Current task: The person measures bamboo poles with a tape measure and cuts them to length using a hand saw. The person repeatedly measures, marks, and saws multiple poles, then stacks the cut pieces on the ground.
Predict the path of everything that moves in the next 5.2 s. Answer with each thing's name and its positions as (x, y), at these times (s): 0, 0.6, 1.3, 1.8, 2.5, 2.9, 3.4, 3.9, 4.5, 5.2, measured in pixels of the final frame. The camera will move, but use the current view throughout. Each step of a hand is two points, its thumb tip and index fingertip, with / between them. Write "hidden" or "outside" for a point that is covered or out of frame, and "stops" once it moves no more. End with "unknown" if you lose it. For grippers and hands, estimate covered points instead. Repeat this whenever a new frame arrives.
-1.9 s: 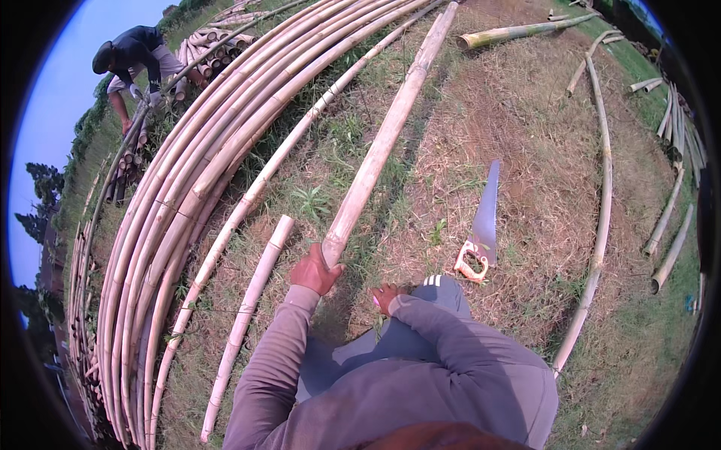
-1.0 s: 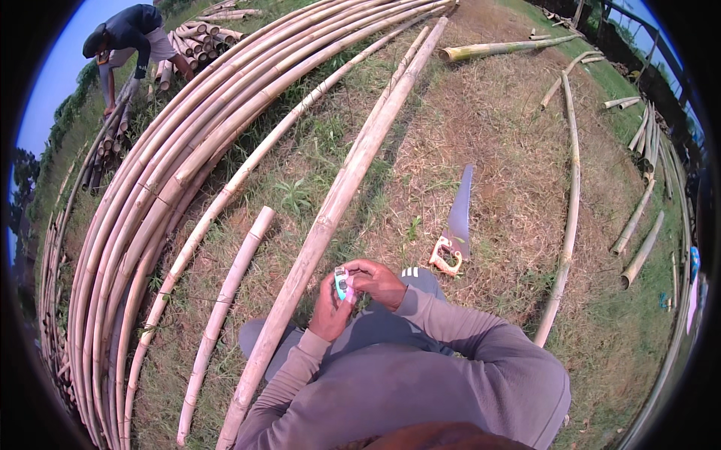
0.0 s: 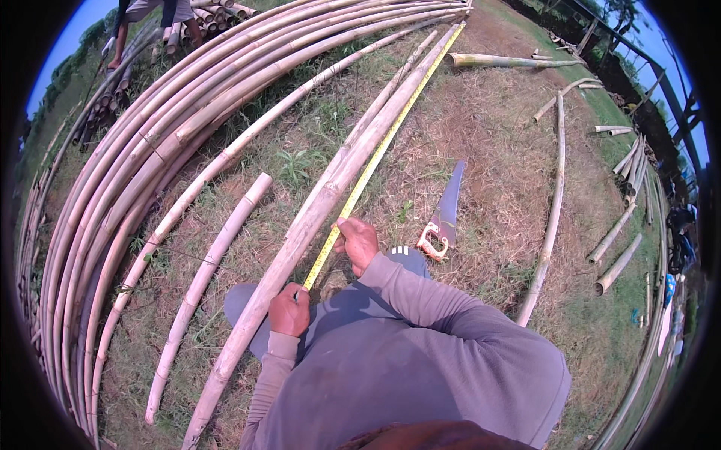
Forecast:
long bamboo pole: (300, 238) (300, 238) (300, 238) (300, 238) (300, 238) (300, 238) (238, 316) (240, 308) (248, 314) (243, 329)
tape measure with yellow blade: (303, 291) (293, 310) (304, 284) (305, 280) (298, 290) (233, 356) (225, 358) (233, 335) (243, 337) (238, 358)
left hand: (305, 289)/(304, 293) (293, 311)/(295, 317) (304, 284)/(308, 290) (305, 281)/(308, 288) (298, 287)/(301, 294) (239, 348)/(237, 352) (232, 349)/(230, 355) (237, 327)/(236, 330) (246, 331)/(241, 333) (243, 349)/(237, 353)
right hand: (343, 214)/(336, 222) (383, 137)/(377, 141) (393, 122)/(389, 128) (394, 123)/(390, 128) (389, 130)/(385, 136) (376, 152)/(382, 149) (291, 271)/(275, 263) (356, 167)/(331, 158) (365, 165)/(343, 152) (436, 244)/(450, 240)

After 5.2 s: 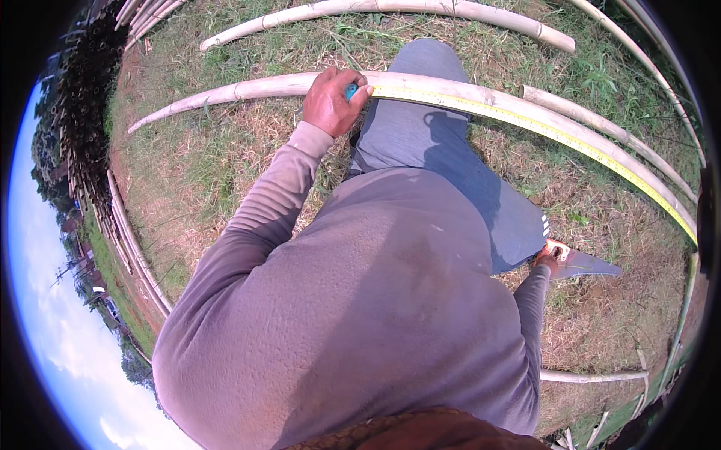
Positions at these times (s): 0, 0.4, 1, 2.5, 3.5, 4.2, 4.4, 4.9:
long bamboo pole: (411, 87) (397, 78) (378, 85) (496, 80) (499, 78) (497, 85) (498, 87) (469, 77)
tape measure with yellow blade: (351, 90) (327, 80) (314, 90) (482, 81) (491, 76) (492, 88) (493, 90) (498, 124)
hand saw with orange handle: (577, 262) (577, 273) (633, 150) (602, 72) (512, 129) (508, 135) (510, 138) (509, 141)
left hand: (368, 90)/(357, 86) (345, 80)/(335, 77) (331, 88)/(318, 86) (483, 82)/(476, 71) (488, 78)/(482, 61) (488, 87)/(484, 70) (488, 91)/(483, 74) (490, 124)/(494, 84)
right hand: (541, 244)/(545, 258) (541, 255)/(552, 259) (582, 154)/(609, 155) (590, 130)/(594, 100) (503, 203)/(534, 172) (502, 213)/(532, 177) (504, 215)/(532, 180) (501, 217)/(527, 186)

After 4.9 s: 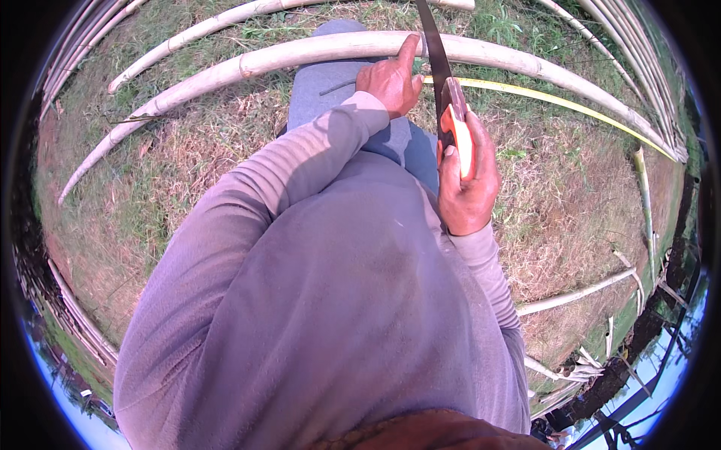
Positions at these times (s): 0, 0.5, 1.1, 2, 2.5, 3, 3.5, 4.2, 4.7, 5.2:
long bamboo pole: (389, 43) (389, 44) (385, 43) (387, 45) (377, 52) (378, 54) (378, 54) (377, 55) (478, 92) (473, 102)
tape measure with yellow blade: (424, 80) (417, 75) (413, 73) (410, 77) (397, 86) (457, 102) (330, 106) (224, 113) (308, 87) (373, 98)
hand saw with orange handle: (443, 83) (442, 84) (443, 85) (565, 122) (505, 237) stops
left hand: (416, 81)/(413, 45) (412, 78)/(420, 40) (407, 75)/(418, 40) (403, 77)/(415, 40) (404, 89)/(408, 62) (460, 109)/(452, 103) (355, 109)/(348, 103) (235, 110)/(235, 118) (330, 88)/(321, 86) (387, 103)/(377, 102)
right hand: (455, 152)/(472, 114) (453, 152)/(473, 115) (451, 151)/(472, 115) (529, 168)/(556, 160) (503, 141)/(498, 136) (576, 120)/(568, 107) (564, 143)/(556, 132) (461, 70)/(458, 42) (575, 130)/(576, 112) (555, 146)/(565, 131)

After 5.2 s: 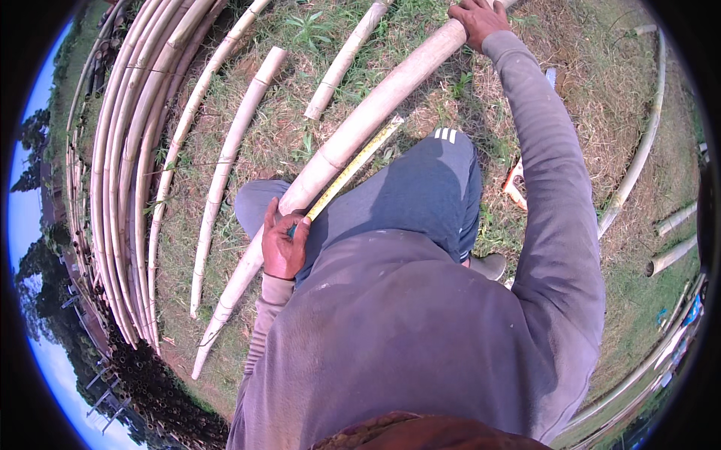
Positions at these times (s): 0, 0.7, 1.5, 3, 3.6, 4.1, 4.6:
long bamboo pole: (355, 130) (329, 154) (344, 144) (299, 210) (294, 217) (298, 210) (297, 205)
tape measure with yellow blade: (295, 227) (302, 222) (304, 224) (241, 311) (243, 321) (229, 338) (227, 334)
left hand: (304, 220)/(302, 222) (310, 215)/(310, 218) (314, 220)/(311, 217) (250, 301)/(247, 300) (248, 310)/(242, 312) (241, 325)/(236, 327) (238, 326)/(228, 321)
right hand: (470, 42)/(458, 18) (377, 109)/(372, 105) (465, 56)/(464, 53) (474, 26)/(474, 24) (471, 20)/(473, 21) (465, 18)/(466, 20) (464, 14)/(463, 17)

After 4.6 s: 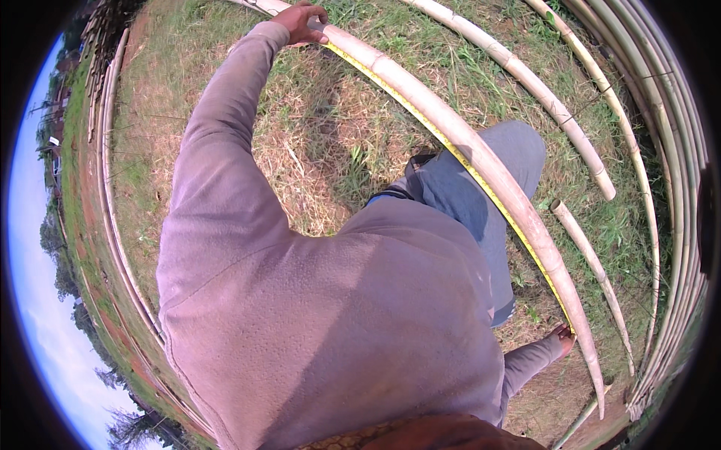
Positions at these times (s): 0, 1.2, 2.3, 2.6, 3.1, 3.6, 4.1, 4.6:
long bamboo pole: (467, 141) (465, 171) (495, 200) (495, 201) (492, 205) (455, 127) (441, 120) (531, 144)
tape measure with yellow blade: (315, 27) (455, 91) (428, 94) (430, 99) (423, 109) hidden hidden hidden
left hand: (317, 38)/(324, 22) (456, 100)/(449, 85) (443, 113)/(416, 79) (453, 122)/(424, 80) (446, 126)/(417, 84) (438, 134)/(414, 97) (427, 134)/(410, 109) (506, 145)/(524, 120)
right hand: (576, 335)/(574, 330) (569, 386)/(565, 382) (555, 384)/(549, 388) (555, 386)/(550, 390) (561, 389)/(555, 394) (460, 149)/(477, 134) (443, 141)/(459, 135) (534, 166)/(528, 143)

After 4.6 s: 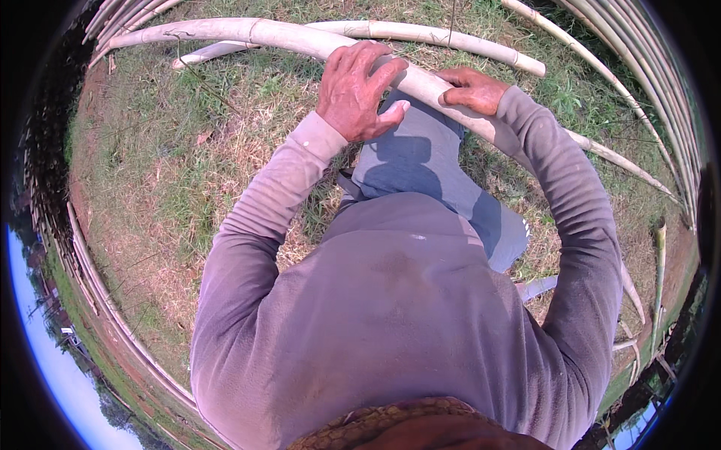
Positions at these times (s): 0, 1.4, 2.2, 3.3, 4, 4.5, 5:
long bamboo pole: (422, 85) (507, 146) (524, 130) (537, 142) (528, 135) stops
hand saw with orange handle: (537, 287) (519, 288) (531, 189) (509, 179) (497, 202) (494, 199) (494, 220)
left hand: (399, 106)/(397, 73) (496, 133)/(471, 125) (521, 124)/(498, 122) (520, 125)/(497, 116) (487, 124)/(490, 108) (487, 125)/(490, 108) (490, 129)/(488, 110)
right hand: (441, 101)/(426, 85) (478, 290)/(492, 292) (530, 246)/(554, 245) (500, 236)/(521, 229) (486, 257)/(509, 248) (482, 257)/(508, 250) (485, 266)/(510, 256)

